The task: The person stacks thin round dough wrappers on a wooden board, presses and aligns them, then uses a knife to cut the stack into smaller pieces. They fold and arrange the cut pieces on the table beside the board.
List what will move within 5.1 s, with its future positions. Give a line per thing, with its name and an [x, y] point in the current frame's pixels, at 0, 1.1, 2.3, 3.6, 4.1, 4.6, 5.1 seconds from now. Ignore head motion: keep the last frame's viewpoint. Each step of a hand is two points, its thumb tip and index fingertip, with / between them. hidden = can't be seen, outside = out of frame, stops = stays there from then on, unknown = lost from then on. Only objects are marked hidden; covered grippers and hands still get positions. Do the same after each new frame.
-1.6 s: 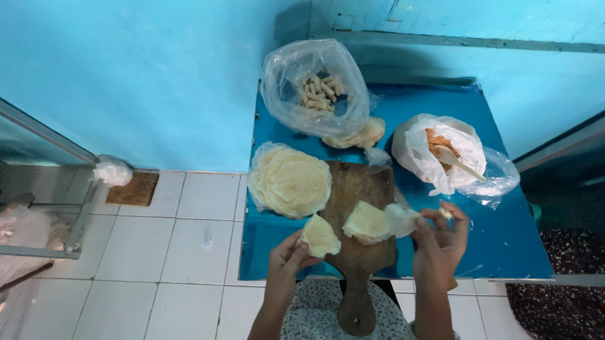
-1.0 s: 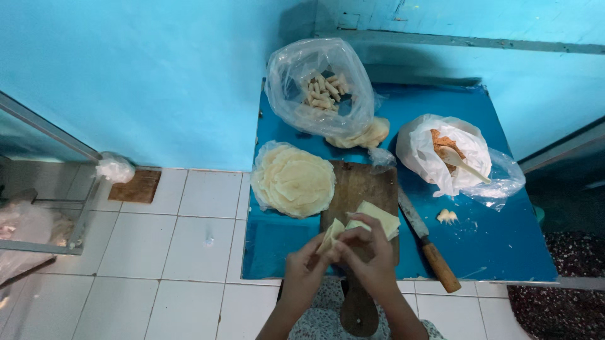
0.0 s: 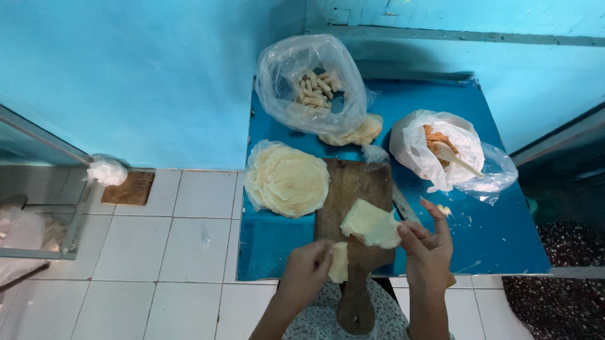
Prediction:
quarter-cut dough wrapper piece: [338, 262] [316, 234] hidden [318, 236] [327, 228] [362, 208] hidden
quarter-cut dough wrapper piece: [384, 233] [361, 245] [358, 203] [380, 215] hidden hidden hidden
left hand: [332, 255]/[332, 247] [352, 237]/[351, 235] [355, 208]/[341, 192] [306, 232]/[308, 238] [318, 229]/[320, 222] [359, 212]/[350, 191] [360, 240]/[360, 229]
right hand: [403, 228]/[423, 203] [377, 243]/[396, 216] [377, 212]/[396, 184] [398, 223]/[410, 201] [356, 247]/[377, 218] [375, 218]/[388, 191] [376, 214]/[385, 183]

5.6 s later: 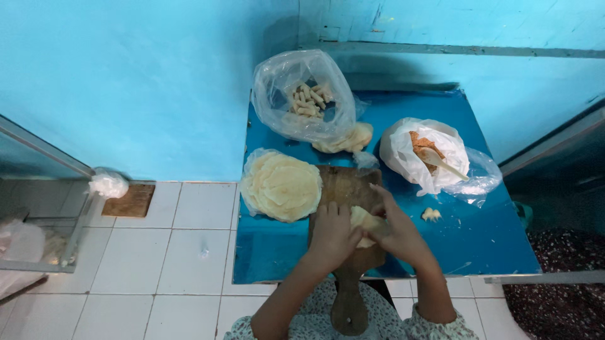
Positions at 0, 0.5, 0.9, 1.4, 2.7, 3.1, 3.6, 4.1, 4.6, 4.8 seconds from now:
stack of cut dough wrapper pieces: [364, 226] [349, 190] [337, 176] stops
round dough wrapper: hidden hidden hidden [290, 186] [362, 231] [350, 230] [347, 233] [353, 223] [389, 234] [413, 241]
left hand: [361, 232]/[347, 215] [330, 190]/[327, 172] [294, 194]/[292, 185] [261, 186]/[257, 184] [330, 218]/[336, 217] [327, 225]/[330, 217] [317, 232]/[323, 221] [324, 236]/[328, 232] [315, 231]/[315, 225] [318, 233]/[314, 227]
right hand: [364, 233]/[373, 187] [358, 196]/[369, 144] [344, 177]/[348, 134] [297, 171]/[280, 141] [365, 212]/[368, 170] [339, 233]/[351, 208] [355, 230]/[366, 207] [328, 241]/[345, 207] [415, 236]/[433, 215] [443, 235]/[469, 220]

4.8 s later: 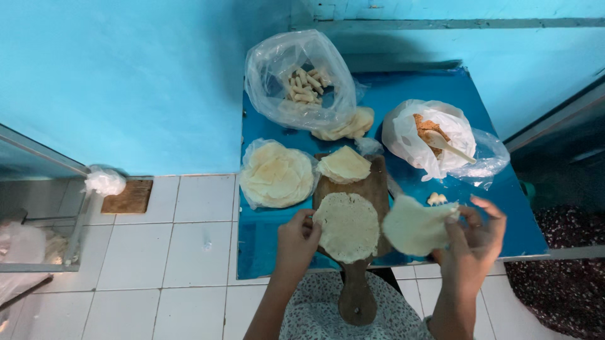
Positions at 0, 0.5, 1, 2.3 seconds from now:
round dough wrapper: [418, 227] [443, 213] [349, 221] hidden
round dough wrapper: [347, 227] [311, 223] [284, 226] [346, 224]
left hand: [320, 223]/[316, 216] [282, 216]/[286, 207] [255, 220]/[256, 205] [324, 239]/[325, 209]
right hand: [448, 220]/[475, 203] [478, 200]/[507, 188] [350, 233]/[350, 211] [368, 239]/[371, 216]

